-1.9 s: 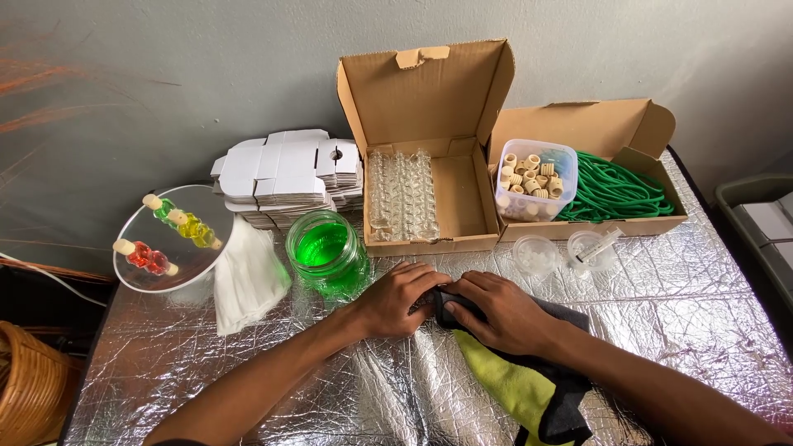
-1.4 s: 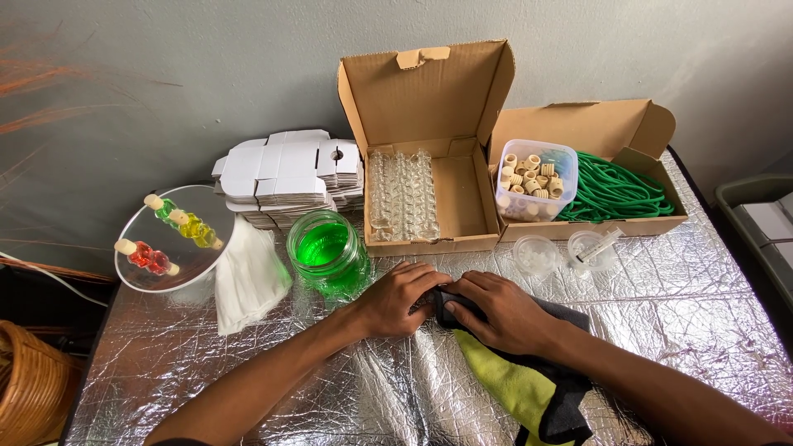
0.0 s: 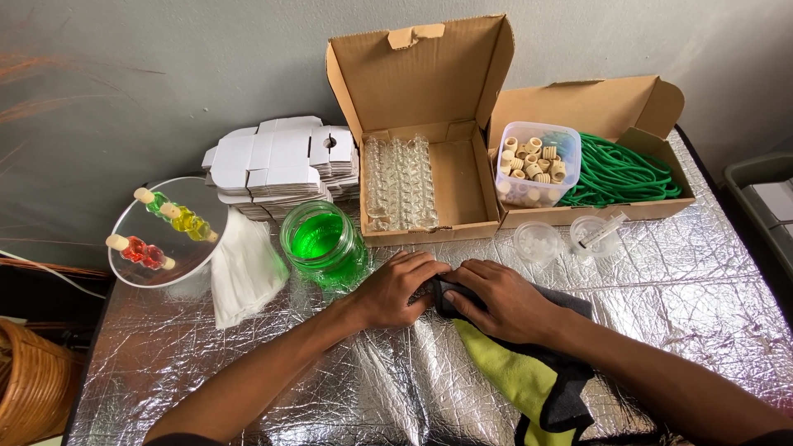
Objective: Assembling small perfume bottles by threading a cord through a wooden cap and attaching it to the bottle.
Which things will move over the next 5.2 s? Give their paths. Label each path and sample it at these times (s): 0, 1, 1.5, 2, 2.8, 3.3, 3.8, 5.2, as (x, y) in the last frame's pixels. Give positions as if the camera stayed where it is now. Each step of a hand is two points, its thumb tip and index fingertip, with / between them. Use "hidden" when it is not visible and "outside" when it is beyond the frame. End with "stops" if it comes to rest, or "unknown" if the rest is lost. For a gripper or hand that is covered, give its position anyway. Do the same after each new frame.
right hand: (449, 293)/(446, 286) (450, 297)/(456, 291) (450, 295)/(465, 296) (451, 290)/(460, 294) (446, 302)/(458, 291) stops

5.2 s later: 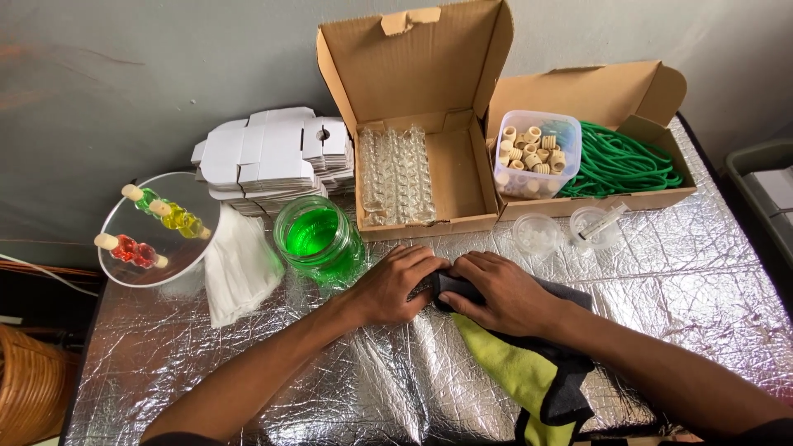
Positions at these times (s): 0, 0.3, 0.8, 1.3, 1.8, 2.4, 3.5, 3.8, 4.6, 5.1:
left hand: (435, 289)/(450, 267) (435, 290)/(451, 269) (433, 289)/(452, 264) (435, 300)/(455, 261) (442, 302)/(454, 261) (441, 301)/(454, 263) (442, 308)/(451, 261) stops
right hand: (443, 298)/(455, 284) (448, 296)/(465, 293) (446, 288)/(458, 291) (446, 287)/(460, 291) (445, 286)/(458, 290) (441, 307)/(441, 300) (444, 316)/(444, 310) (444, 299)/(447, 294) (448, 296)/(451, 291) (441, 306)/(445, 298)

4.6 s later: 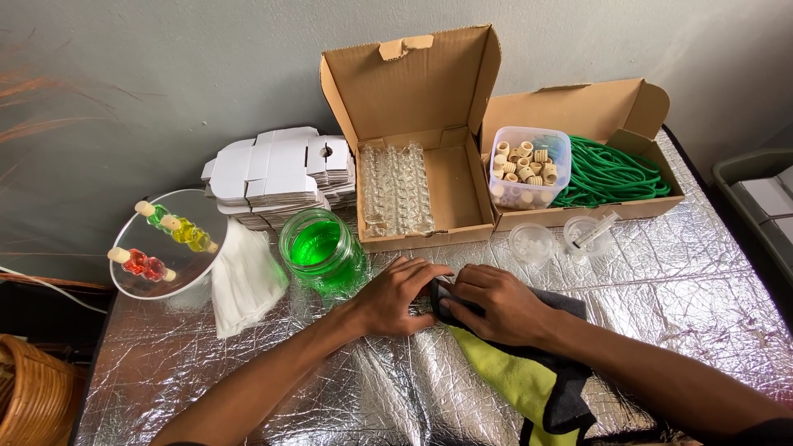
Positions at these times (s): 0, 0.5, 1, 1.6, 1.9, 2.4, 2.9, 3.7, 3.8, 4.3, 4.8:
left hand: (444, 316)/(453, 274) (447, 315)/(452, 275) (440, 314)/(452, 274) (447, 317)/(452, 278) (446, 315)/(449, 284) (444, 315)/(447, 287) (445, 314)/(446, 288) (444, 314)/(445, 288) (443, 316)/(446, 288) (446, 318)/(453, 275) (446, 316)/(452, 277)

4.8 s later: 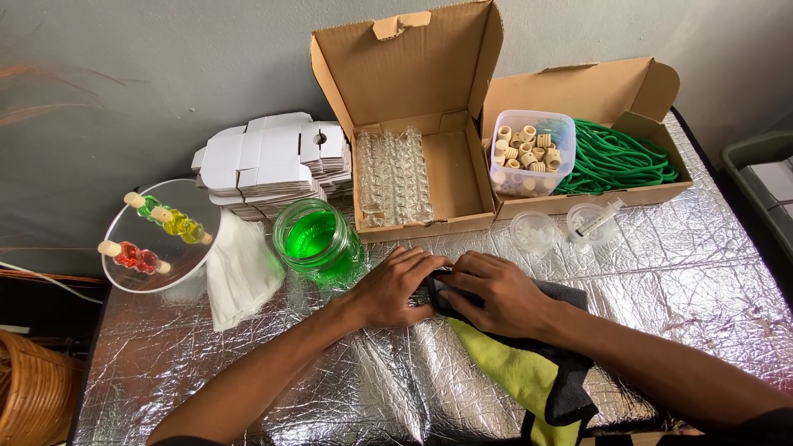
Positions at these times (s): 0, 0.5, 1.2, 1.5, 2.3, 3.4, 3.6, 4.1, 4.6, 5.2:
left hand: (446, 307)/(451, 267) (443, 308)/(450, 268) (442, 305)/(451, 269) (446, 307)/(451, 270) (444, 306)/(445, 280) (448, 308)/(444, 281) (446, 306)/(444, 281) (448, 311)/(446, 277) (446, 303)/(448, 274) (439, 282)/(449, 266)
right hand: (445, 294)/(444, 287) (445, 291)/(442, 284) (448, 289)/(447, 281) (443, 299)/(441, 291) (443, 299)/(441, 293) (444, 302)/(443, 294) (442, 303)/(438, 297) (442, 311)/(439, 305) (444, 299)/(442, 290) (441, 299)/(441, 279)

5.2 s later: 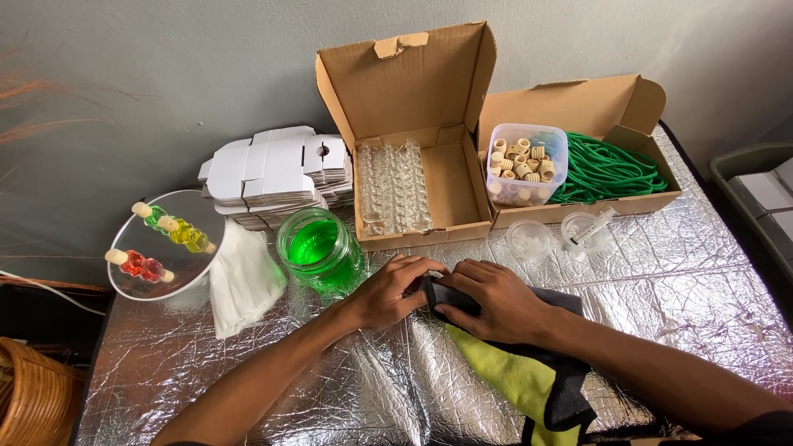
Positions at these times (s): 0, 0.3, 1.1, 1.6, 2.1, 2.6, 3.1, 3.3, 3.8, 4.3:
right hand: (440, 305)/(440, 286) (440, 307)/(443, 289) (439, 308)/(450, 296) (437, 312)/(447, 295) (439, 311)/(448, 295) (439, 312)/(452, 300) (440, 315)/(454, 300) stops

